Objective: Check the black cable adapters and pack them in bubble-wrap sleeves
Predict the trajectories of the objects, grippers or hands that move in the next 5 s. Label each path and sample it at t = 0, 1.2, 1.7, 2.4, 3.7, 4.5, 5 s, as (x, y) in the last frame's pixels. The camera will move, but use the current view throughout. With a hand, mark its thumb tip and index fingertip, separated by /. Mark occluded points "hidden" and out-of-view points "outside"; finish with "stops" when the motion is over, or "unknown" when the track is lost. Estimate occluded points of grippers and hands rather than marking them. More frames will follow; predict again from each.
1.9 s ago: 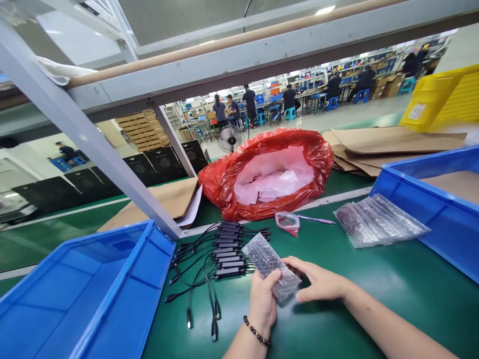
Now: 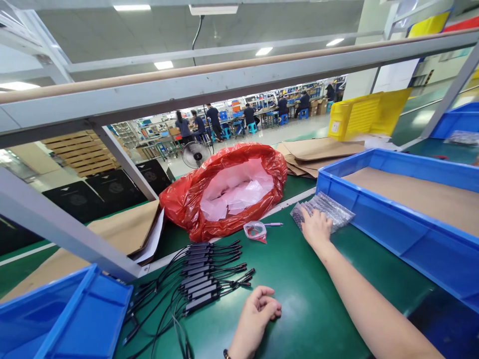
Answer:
left hand: (279, 300)/(275, 295) (289, 313)/(282, 311) (284, 299)/(278, 309) (281, 294)/(274, 304) (304, 304)/(297, 307) (304, 310)/(297, 314) (303, 310)/(297, 312)
right hand: (304, 222)/(303, 209) (264, 251)/(265, 250) (260, 253)/(264, 254) (260, 252)/(263, 251) (263, 250)/(264, 251) (275, 236)/(270, 221) (272, 232)/(265, 216)

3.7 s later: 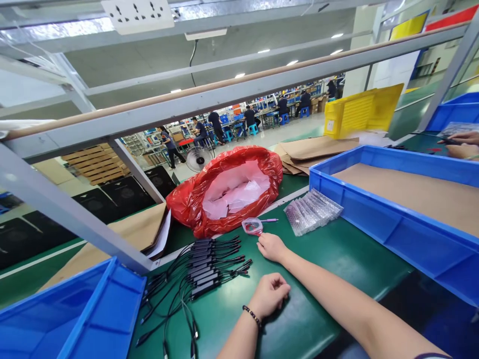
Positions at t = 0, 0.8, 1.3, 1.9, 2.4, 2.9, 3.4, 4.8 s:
black cable adapter: (205, 287) (205, 287) (205, 287) (205, 287) (205, 287) (205, 287) (203, 294) (242, 285)
purple pen: (268, 220) (264, 222) (259, 221) stops
left hand: (292, 286)/(287, 290) (291, 291)/(286, 295) (291, 292)/(286, 294) (289, 291)/(286, 293) (291, 291)/(288, 295) (298, 333)/(300, 332) (293, 338)/(299, 335) (284, 319)/(284, 320)
right hand: (259, 243)/(261, 245) (271, 232)/(266, 217) (268, 228)/(261, 214) (254, 243)/(254, 244) (250, 251)/(251, 256) (231, 278)/(236, 281) (225, 286)/(225, 286) (269, 278)/(266, 278)

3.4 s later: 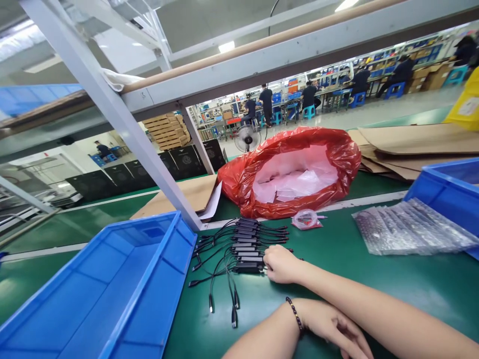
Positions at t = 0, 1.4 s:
black cable adapter: (249, 268) (296, 280)
left hand: outside (354, 346)/(349, 344)
right hand: (270, 270)/(270, 270) (328, 285)/(325, 284)

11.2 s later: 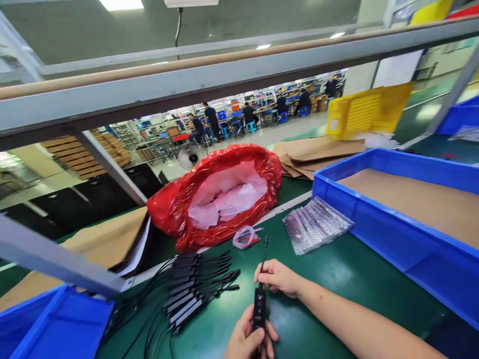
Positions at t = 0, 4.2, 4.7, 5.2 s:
black cable adapter: (260, 310) (262, 277) (259, 278) (220, 296)
right hand: (256, 279)/(256, 282) (261, 277)/(259, 274) (261, 285)/(250, 280) (253, 334)/(236, 323)

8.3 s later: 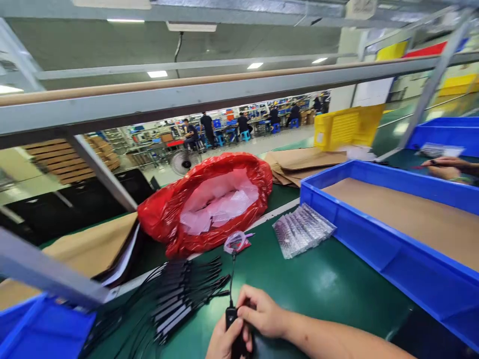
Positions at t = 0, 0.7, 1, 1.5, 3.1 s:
black cable adapter: (234, 327) (240, 339) (213, 327) (249, 334) hidden
left hand: (243, 315)/(247, 331) (256, 327)/(251, 331) (221, 302)/(226, 303) (270, 341)/(265, 328) unknown
right hand: (235, 311)/(238, 310) (254, 263)/(253, 263) (236, 303)/(245, 301) (235, 316)/(241, 338) (228, 210)/(231, 207)

